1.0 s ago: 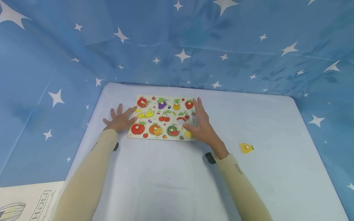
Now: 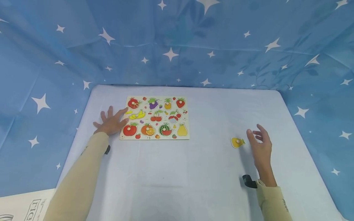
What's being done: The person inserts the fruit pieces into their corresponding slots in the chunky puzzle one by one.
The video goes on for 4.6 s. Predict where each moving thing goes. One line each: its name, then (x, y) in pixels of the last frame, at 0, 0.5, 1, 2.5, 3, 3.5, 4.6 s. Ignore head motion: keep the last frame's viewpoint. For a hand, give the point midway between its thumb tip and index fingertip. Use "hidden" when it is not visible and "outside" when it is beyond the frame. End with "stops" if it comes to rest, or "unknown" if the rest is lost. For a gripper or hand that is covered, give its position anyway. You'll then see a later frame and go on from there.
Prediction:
yellow pear puzzle piece: (237, 142) (235, 142) (235, 142) (197, 125) (183, 127) (179, 130) hidden
right hand: (257, 127) (242, 138) (241, 140) (200, 125) (187, 126) (182, 129) unknown

